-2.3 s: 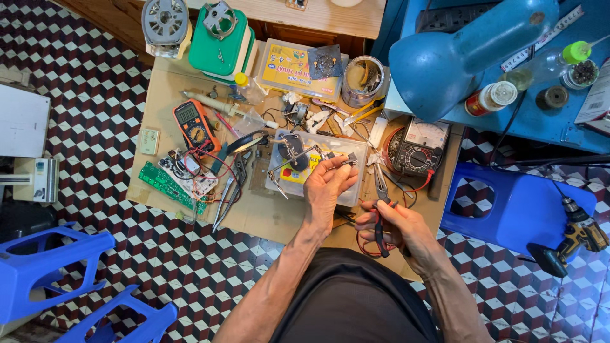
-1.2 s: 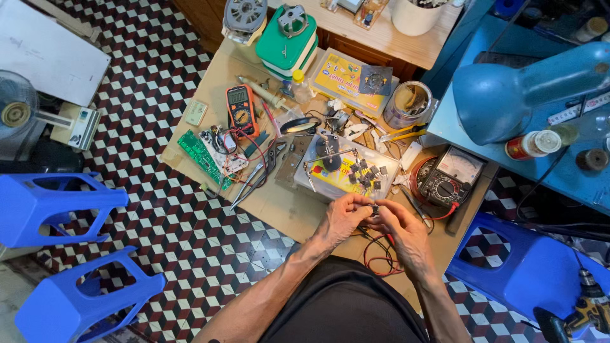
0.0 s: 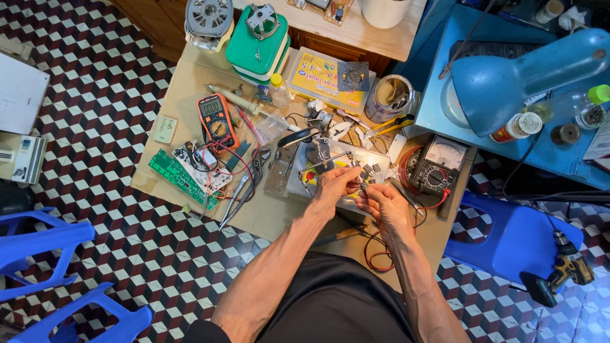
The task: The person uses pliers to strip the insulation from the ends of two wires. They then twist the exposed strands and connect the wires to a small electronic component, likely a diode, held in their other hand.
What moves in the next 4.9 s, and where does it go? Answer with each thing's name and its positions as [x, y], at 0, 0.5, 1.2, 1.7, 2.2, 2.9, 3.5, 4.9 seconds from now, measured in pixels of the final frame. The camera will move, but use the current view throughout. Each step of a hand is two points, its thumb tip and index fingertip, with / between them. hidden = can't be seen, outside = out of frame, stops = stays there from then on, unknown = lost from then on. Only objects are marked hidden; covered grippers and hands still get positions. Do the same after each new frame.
red multimeter probe: [384, 227] [384, 227] [384, 227] [384, 227] [376, 225] [420, 246] [387, 200] [372, 190]
black multimeter probe: [349, 220] [349, 220] [349, 220] [349, 220] [349, 220] [345, 219] [345, 216] [351, 193]
left hand: [357, 169]/[357, 174] [359, 167]/[360, 170] [359, 166]/[361, 169] [357, 173]/[363, 178] [319, 220]/[327, 228] [335, 209]/[332, 214] [347, 217]/[353, 207] [359, 194]/[352, 178]
right hand: [371, 188]/[368, 188] [371, 185]/[370, 185] [369, 178]/[368, 179] [421, 211]/[413, 212] [388, 236]/[389, 230] [420, 241]/[420, 232] [390, 206]/[379, 192] [374, 193]/[369, 188]

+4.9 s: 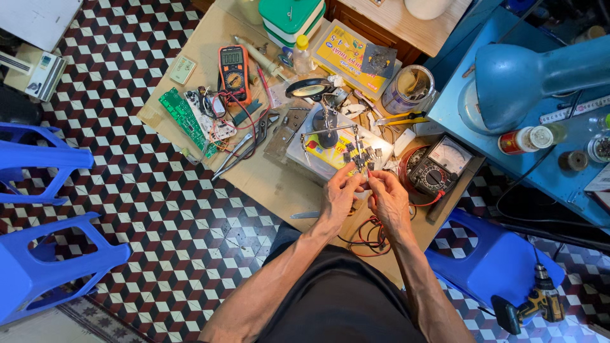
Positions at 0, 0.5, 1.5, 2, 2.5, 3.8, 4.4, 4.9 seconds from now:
red multimeter probe: [372, 177] [370, 176] [369, 177] [369, 177] hidden [356, 198] stops
black multimeter probe: [351, 177] [349, 178] [354, 173] [353, 172] hidden [376, 182] [374, 180] [372, 178]
left hand: [358, 177]/[355, 164] [356, 175]/[355, 164] [359, 176]/[354, 163] [358, 176]/[354, 163] [365, 183]/[364, 183] [358, 180]/[357, 169] stops
right hand: [373, 179]/[369, 176] [371, 178]/[368, 175] [368, 179]/[365, 177] [369, 179]/[366, 176] [360, 201]/[362, 185] [378, 182]/[371, 174] [374, 182]/[368, 175] [372, 182]/[368, 175]

